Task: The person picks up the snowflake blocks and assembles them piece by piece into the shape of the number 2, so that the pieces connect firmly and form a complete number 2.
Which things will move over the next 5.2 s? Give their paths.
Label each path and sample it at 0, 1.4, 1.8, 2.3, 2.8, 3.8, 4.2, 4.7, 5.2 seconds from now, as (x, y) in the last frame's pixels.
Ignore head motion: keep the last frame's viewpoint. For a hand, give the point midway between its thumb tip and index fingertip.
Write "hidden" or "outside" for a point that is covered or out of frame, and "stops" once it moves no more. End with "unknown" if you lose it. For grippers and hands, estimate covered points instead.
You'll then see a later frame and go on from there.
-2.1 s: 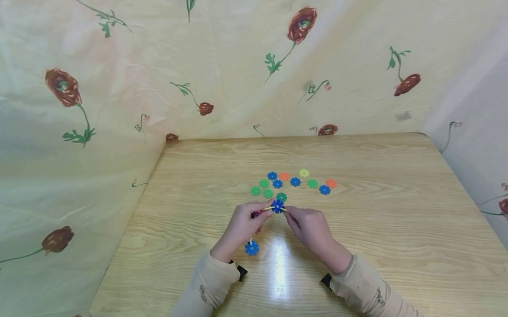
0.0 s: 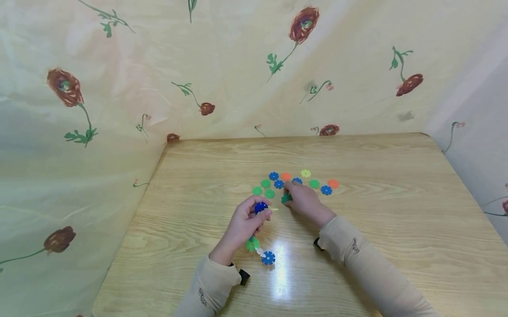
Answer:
dark green snowflake block: (286, 199) (287, 211) (286, 213) (286, 215) (284, 212) (280, 209) stops
blue snowflake block: (326, 190) (326, 190) (326, 190) (326, 190) (326, 190) (328, 191) (322, 195) (301, 205) (295, 205)
left hand: (279, 207) (284, 210) (285, 212) (286, 214) (288, 212) (283, 210) stops
right hand: (293, 201) (297, 213) (294, 215) (295, 217) (298, 210) (335, 192) (328, 199) (310, 207) (305, 206)

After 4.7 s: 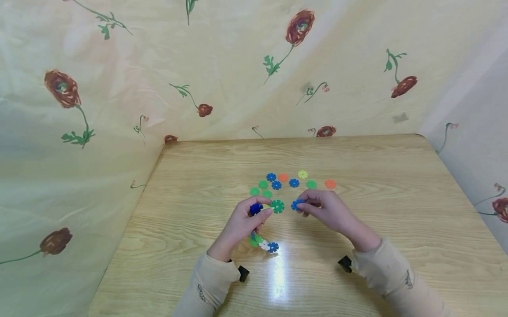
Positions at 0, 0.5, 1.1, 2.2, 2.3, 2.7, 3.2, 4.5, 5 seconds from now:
blue snowflake block: (298, 205) (291, 205) (288, 208) (286, 212) (286, 213) (279, 207) (279, 205) (281, 206) (283, 208)
orange snowflake block: (330, 184) (330, 184) (330, 184) (330, 184) (330, 184) (330, 184) (331, 183) (304, 200) (296, 207)
right hand: (306, 207) (301, 206) (299, 210) (296, 213) (295, 214) (311, 194) (337, 181) (312, 201) (303, 206)

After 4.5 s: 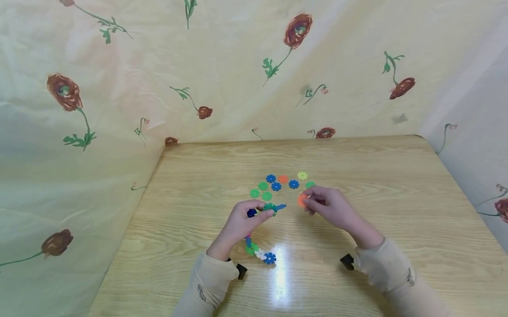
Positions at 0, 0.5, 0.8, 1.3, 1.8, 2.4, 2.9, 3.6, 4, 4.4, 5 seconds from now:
dark green snowflake block: (270, 208) (271, 210) (270, 211) (270, 211) (269, 213) (267, 215) (261, 215) (260, 217) (263, 217) (262, 216) (260, 214)
blue snowflake block: (280, 207) (282, 209) (282, 212) (281, 213) (279, 215) (278, 215) (271, 215) (271, 218) (273, 218) (273, 217) (271, 214)
orange snowflake block: (302, 201) (294, 207) (293, 210) (292, 212) (288, 215) (287, 214) (282, 214) (281, 216) (284, 217) (282, 216) (281, 213)
light green snowflake block: (267, 196) (267, 196) (267, 196) (267, 196) (267, 196) (267, 196) (267, 196) (267, 196) (267, 196) (276, 198) (287, 203)
right hand: (311, 202) (302, 207) (301, 209) (299, 210) (295, 214) (293, 214) (292, 208) (278, 194) (276, 196) (284, 199) (298, 208)

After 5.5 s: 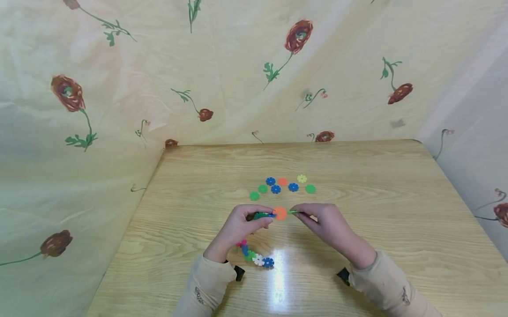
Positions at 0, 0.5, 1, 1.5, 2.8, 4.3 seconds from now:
light green snowflake block: (310, 189) (310, 189) (310, 189) (310, 189) (313, 189) (303, 211)
right hand: (302, 215) (302, 217) (302, 218) (306, 208) (321, 191) (310, 211)

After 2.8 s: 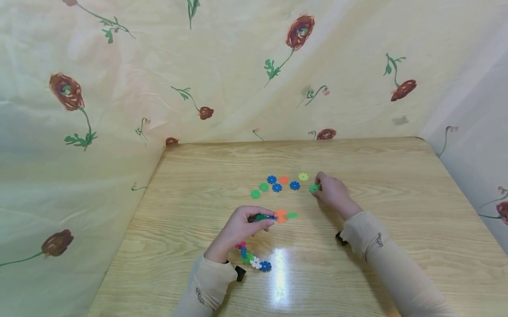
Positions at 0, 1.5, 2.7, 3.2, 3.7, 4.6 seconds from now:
light green snowflake block: (314, 188) (305, 211) (302, 219) (300, 221) stops
right hand: (323, 189) (311, 209) (308, 216) (308, 219) (306, 213) (305, 216)

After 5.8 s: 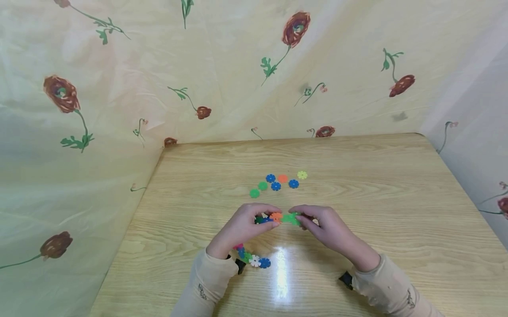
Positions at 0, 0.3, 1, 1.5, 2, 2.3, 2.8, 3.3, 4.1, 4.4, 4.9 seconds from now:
chain of multicolored snowflake blocks: (256, 221) (256, 221) (255, 223) (254, 225) (253, 226) (252, 225) (255, 218) (264, 212) (238, 194) (247, 191) (249, 188)
dark green snowflake block: (259, 220) (259, 220) (258, 222) (257, 224) (257, 225) (256, 224) hidden hidden hidden (265, 200) (267, 198)
blue snowflake block: (268, 220) (267, 220) (266, 222) (265, 224) (265, 225) (264, 224) (263, 219) (267, 213) (270, 208) (272, 205) (273, 204)
left hand: (289, 218) (289, 218) (287, 220) (287, 221) (287, 222) (286, 222) (283, 223) (282, 218) (294, 206) (293, 234) (286, 211)
right hand: (302, 215) (301, 216) (312, 194) (315, 181) (315, 177) (315, 176) (305, 188) (289, 219) (286, 221) (288, 218) (289, 216)

